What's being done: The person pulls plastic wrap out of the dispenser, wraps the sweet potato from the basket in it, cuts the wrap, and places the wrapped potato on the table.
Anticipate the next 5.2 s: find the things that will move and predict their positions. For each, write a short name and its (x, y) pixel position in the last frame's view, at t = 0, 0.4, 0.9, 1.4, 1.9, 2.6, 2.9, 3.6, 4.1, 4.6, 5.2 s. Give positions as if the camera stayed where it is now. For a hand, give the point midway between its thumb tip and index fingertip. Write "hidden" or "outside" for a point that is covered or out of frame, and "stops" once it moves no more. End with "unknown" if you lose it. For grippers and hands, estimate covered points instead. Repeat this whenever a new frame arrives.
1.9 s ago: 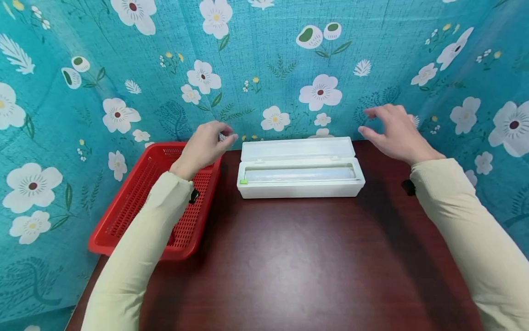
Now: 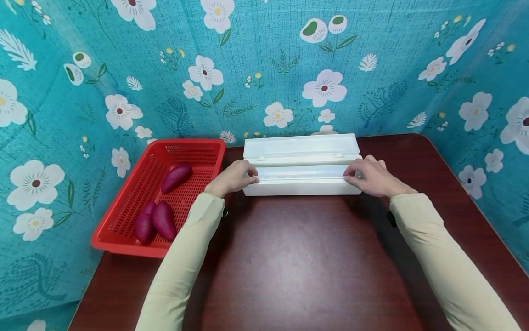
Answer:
clear plastic wrap sheet: (302, 177) (302, 177) (301, 176) (302, 175) (302, 172) (302, 168) (302, 165) (304, 157) (304, 152) (304, 144) (306, 137)
left hand: (263, 179) (261, 178) (261, 177) (260, 176) (259, 172) (257, 165) (256, 161) (254, 149) (252, 136) (249, 125) (246, 112)
right hand: (350, 179) (351, 178) (352, 177) (352, 175) (353, 171) (355, 162) (356, 160) (360, 147) (365, 133) (371, 119) (381, 103)

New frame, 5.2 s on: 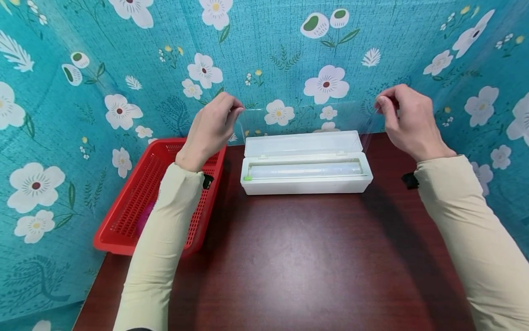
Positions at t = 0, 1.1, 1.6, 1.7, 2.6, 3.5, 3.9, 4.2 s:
clear plastic wrap sheet: (308, 136) (310, 135) (312, 145) (313, 149) (317, 200) (314, 224) stops
left hand: (246, 110) (239, 112) (236, 128) (236, 137) (241, 213) (256, 248) (261, 252) (265, 254)
right hand: (385, 99) (403, 96) (411, 110) (413, 117) (412, 211) (392, 249) (381, 251) (374, 252)

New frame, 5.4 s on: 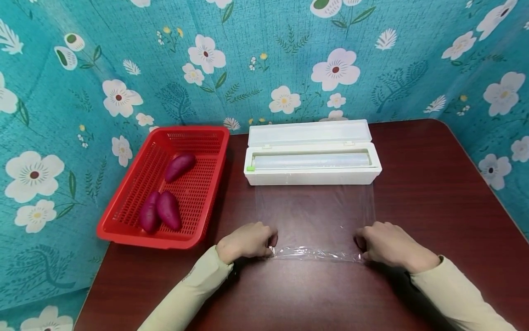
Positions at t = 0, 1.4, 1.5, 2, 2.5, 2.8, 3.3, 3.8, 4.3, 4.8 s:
left hand: (274, 252) (274, 251) (272, 246) (244, 198) (207, 148) (195, 146) (188, 157) (189, 162) (193, 165) (193, 164)
right hand: (369, 255) (368, 224) (369, 213) (372, 175) (366, 170) stops

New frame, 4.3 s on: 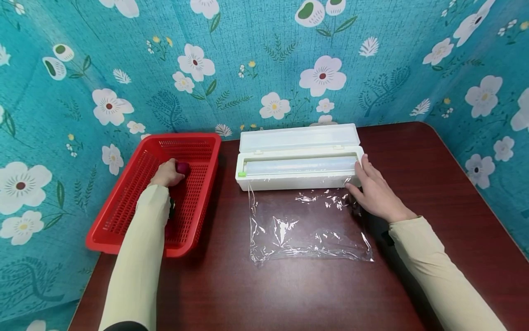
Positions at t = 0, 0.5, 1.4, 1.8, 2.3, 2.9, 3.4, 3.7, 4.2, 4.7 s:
purple sweet potato: (175, 171) (174, 171) (177, 151) (191, 147) (214, 148) (241, 157) (261, 164) (277, 174) (298, 199) (305, 212)
left hand: (185, 171) (184, 170) (186, 150) (201, 146) (225, 147) (251, 155) (272, 163) (287, 173) (308, 198) (315, 214)

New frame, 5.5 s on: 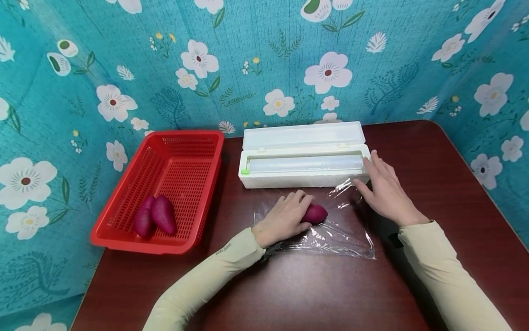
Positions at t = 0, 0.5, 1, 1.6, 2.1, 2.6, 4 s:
clear plastic wrap sheet: (316, 226) (316, 226) (310, 223) (310, 217) (310, 214) (311, 209) (309, 192)
purple sweet potato: (308, 214) (304, 213) (304, 213) (304, 219) (304, 225) (303, 217) (299, 194)
left hand: (316, 213) (282, 226) (269, 253) (272, 254) (268, 251) (265, 239) (269, 183)
right hand: (364, 170) (354, 227) (365, 253) (366, 249) (365, 246) (368, 238) (359, 186)

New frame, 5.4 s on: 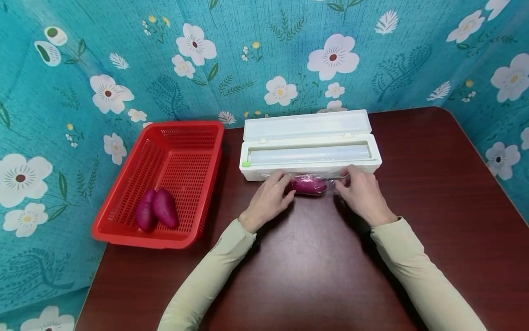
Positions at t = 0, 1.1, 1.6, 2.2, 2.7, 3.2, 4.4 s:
purple sweet potato: (306, 187) (305, 188) (305, 190) (306, 189) (304, 185) (302, 184) (290, 187)
left hand: (298, 186) (302, 180) (301, 179) (302, 179) (301, 179) (299, 183) (263, 173)
right hand: (345, 180) (318, 182) (319, 184) (319, 182) (315, 185) (314, 185) (284, 172)

